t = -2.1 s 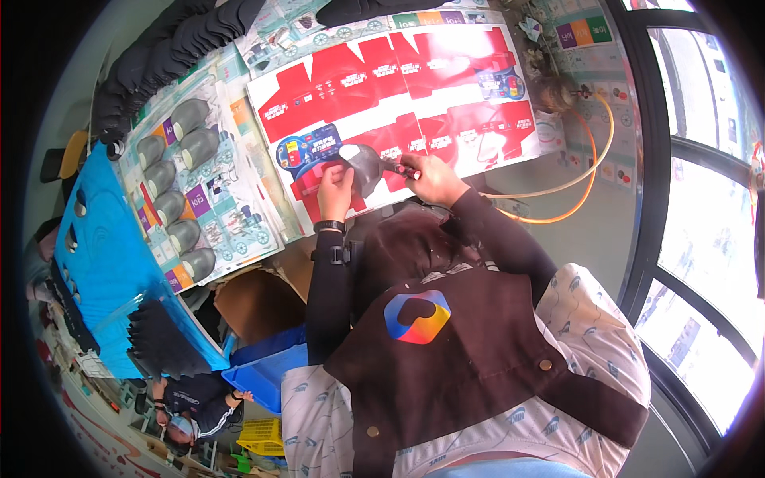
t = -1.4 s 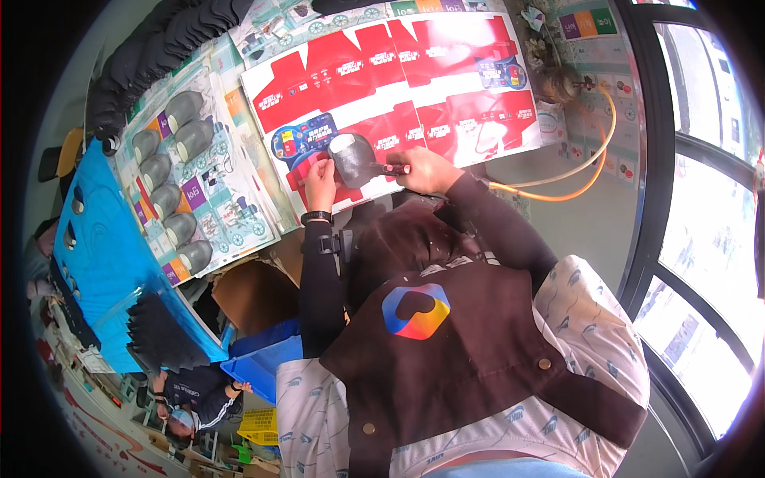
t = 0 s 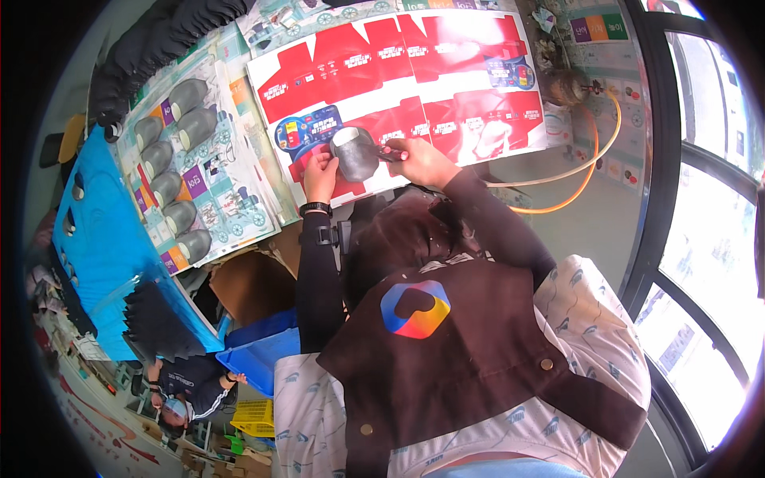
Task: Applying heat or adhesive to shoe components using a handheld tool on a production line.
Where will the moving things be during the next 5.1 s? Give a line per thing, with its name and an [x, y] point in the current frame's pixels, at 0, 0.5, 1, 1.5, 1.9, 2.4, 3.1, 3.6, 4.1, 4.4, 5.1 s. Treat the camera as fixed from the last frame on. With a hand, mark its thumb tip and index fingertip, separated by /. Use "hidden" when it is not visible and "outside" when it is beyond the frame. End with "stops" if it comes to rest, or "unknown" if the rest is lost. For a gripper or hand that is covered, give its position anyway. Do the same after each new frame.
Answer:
handheld spray gun with hoses: [392, 153] [378, 149] [373, 147] [369, 158] [368, 158] [387, 158] [450, 137] [494, 153] [536, 149] [557, 154] [553, 147]
dark curved shoe toe cap: [355, 153] [349, 154] [349, 156] [344, 157] [345, 158] [352, 151] [212, 169] [206, 161] stops
dark curved shoe toe cap: hidden hidden hidden hidden hidden hidden outside outside outside outside [456, 138]
left hand: [335, 157]/[329, 154] [323, 159]/[321, 160] [309, 163]/[310, 161] [297, 156]/[298, 157] [321, 157]/[320, 161] [332, 159]/[329, 163] [212, 186]/[212, 188] [207, 180]/[206, 177] [339, 13]/outside [335, 1]/outside [451, 130]/[448, 126]
right hand: [392, 163]/[387, 153] [374, 154]/[378, 152] [373, 153]/[374, 151] [376, 168]/[367, 156] [374, 163]/[368, 157] [388, 158]/[385, 157] [458, 154]/[448, 136] [496, 173]/[495, 152] [540, 167]/[534, 152] [560, 170]/[556, 156] [556, 164]/[552, 153]

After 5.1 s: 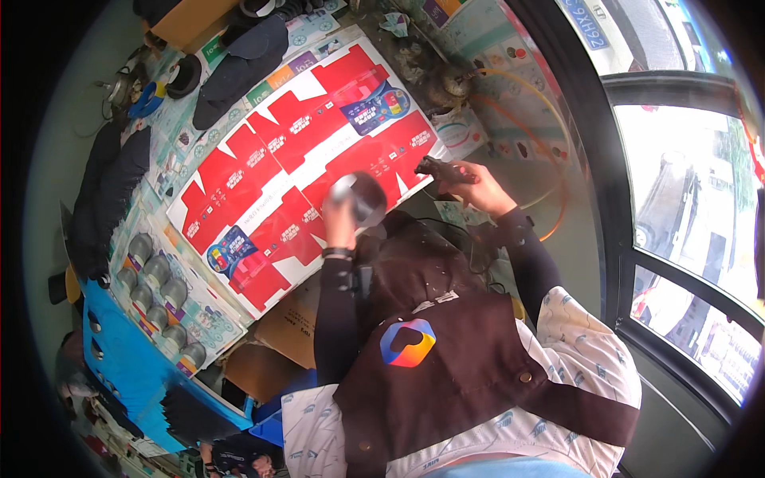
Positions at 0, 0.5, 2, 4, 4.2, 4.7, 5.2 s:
handheld spray gun with hoses: [442, 172] [419, 174] [424, 157] [439, 185] [433, 182] [424, 178] [434, 166]
dark curved shoe toe cap: [357, 200] [377, 178] [382, 180] [373, 186] stops
left hand: [346, 196]/[347, 191] [363, 184]/[353, 185] [369, 179]/[360, 177] [338, 210]/[327, 197] [344, 201]/[330, 181] [383, 187]/[365, 154] [572, 189]/[658, 165]
right hand: [452, 190]/[445, 178] [425, 180]/[420, 174] [441, 163]/[426, 159] [437, 202]/[430, 190] [437, 199]/[432, 187] [431, 181]/[424, 179] [439, 180]/[431, 170]

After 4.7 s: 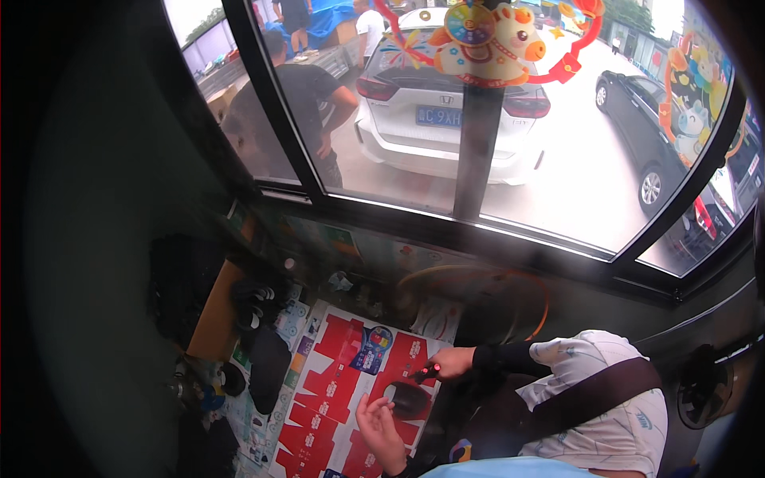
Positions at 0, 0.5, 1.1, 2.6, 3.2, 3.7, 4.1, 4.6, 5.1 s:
handheld spray gun with hoses: [426, 373] [423, 362] [420, 362] [413, 378] [407, 386] [413, 382] [412, 380] stops
dark curved shoe toe cap: [408, 400] [408, 400] [408, 400] [400, 399] [389, 404] stops
left hand: [386, 407]/[363, 394] [410, 379]/[364, 378] [454, 450]/[447, 463] [391, 411]/[386, 410] [379, 412]/[377, 410] [371, 414]/[372, 413] [371, 414]/[373, 413] [371, 416]/[369, 414] [373, 418]/[375, 416]
right hand: [430, 373]/[428, 372] [432, 369]/[425, 365] [429, 357]/[416, 358] [428, 385]/[419, 381] [422, 387]/[411, 385] [424, 385]/[417, 384] [424, 384]/[418, 382] [424, 384]/[414, 381] [422, 381]/[404, 378]

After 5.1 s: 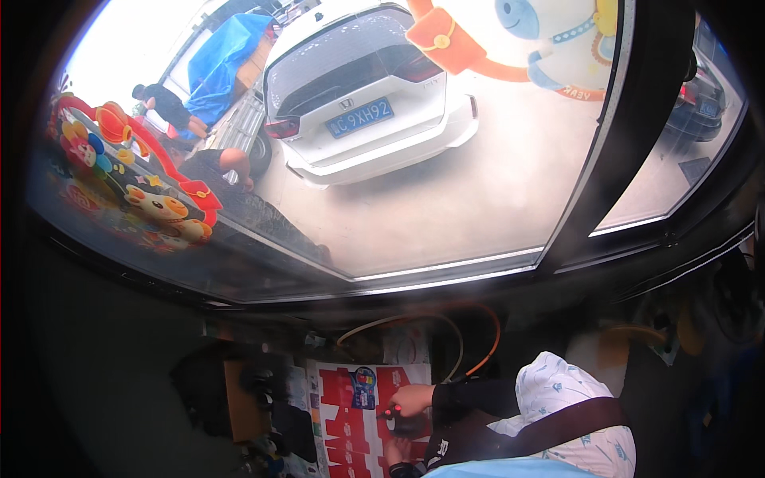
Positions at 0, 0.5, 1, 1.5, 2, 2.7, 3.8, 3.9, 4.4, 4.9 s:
handheld spray gun with hoses: [391, 412] [387, 414] [381, 412] [381, 407] [381, 410] [368, 414] [382, 410] [391, 418] [390, 413] [394, 410]
left hand: [395, 438]/[399, 435] [396, 435]/[397, 432] [396, 435]/[395, 433] [394, 437]/[390, 435] [368, 475]/[353, 473] outside [405, 432]/[401, 433] [414, 426]/[413, 425] stops
right hand: [405, 411]/[391, 410] [398, 413]/[393, 413] [394, 412]/[389, 413] [394, 408]/[392, 407] [391, 412]/[389, 409] [381, 418]/[378, 413] [393, 415]/[389, 409] [398, 421]/[395, 415] [393, 419]/[391, 414] [396, 415]/[394, 409]

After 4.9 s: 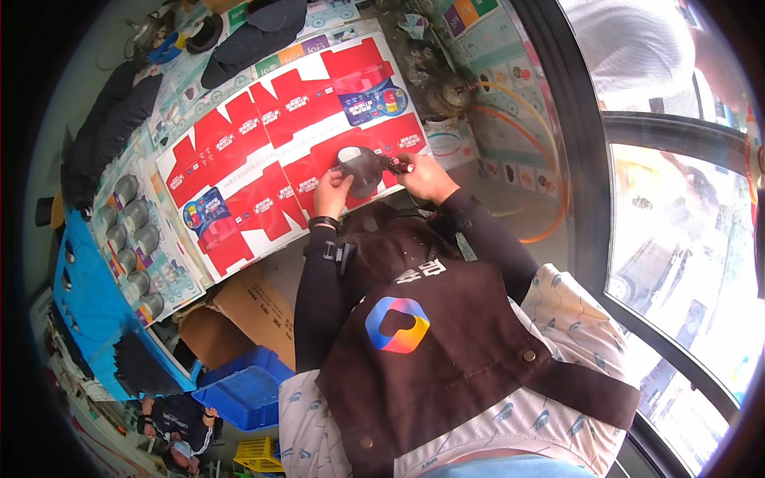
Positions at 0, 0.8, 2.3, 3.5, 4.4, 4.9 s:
handheld spray gun with hoses: [396, 165] [394, 167] [383, 168] [373, 174] [396, 147] [388, 147]
dark curved shoe toe cap: [360, 171] [356, 170] [353, 171] [347, 174] [351, 169] [155, 269]
left hand: [349, 177]/[340, 175] [342, 175]/[337, 174] [336, 178]/[331, 176] [316, 181]/[314, 175] [341, 174]/[335, 180] [164, 282]/[167, 281]
right hand: [396, 173]/[392, 163] [396, 178]/[389, 170] [386, 182]/[381, 177] [374, 183]/[371, 176] [404, 160]/[396, 142] [399, 160]/[387, 152]

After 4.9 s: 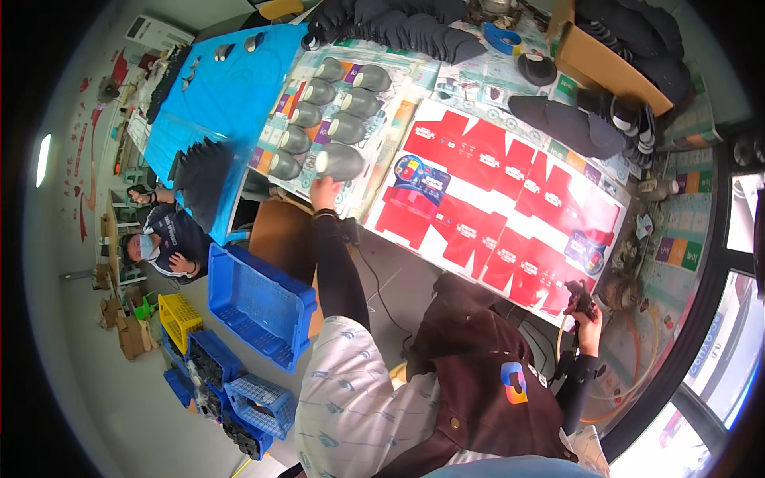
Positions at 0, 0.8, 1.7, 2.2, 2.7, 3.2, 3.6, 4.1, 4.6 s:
handheld spray gun with hoses: [580, 299] [554, 277] [568, 334] [562, 326] [565, 323] [557, 306] [561, 325] [545, 320] [567, 303]
dark curved shoe toe cap: [339, 161] [331, 156] hidden hidden hidden hidden hidden hidden [301, 357]
left hand: [327, 175]/[327, 175] [329, 167]/[325, 163] [439, 247]/[442, 230] [437, 255]/[442, 237] [474, 257]/[476, 235] [503, 256]/[506, 242] [564, 360]/[583, 323] [570, 378]/[590, 356] [373, 433]/[368, 415]
right hand: [577, 312]/[576, 300] [558, 292]/[554, 273] [559, 346]/[563, 336] [554, 343]/[555, 330] [560, 339]/[560, 329] [551, 322]/[553, 309] [553, 340]/[554, 327] [540, 335]/[541, 322] [562, 315]/[559, 294]

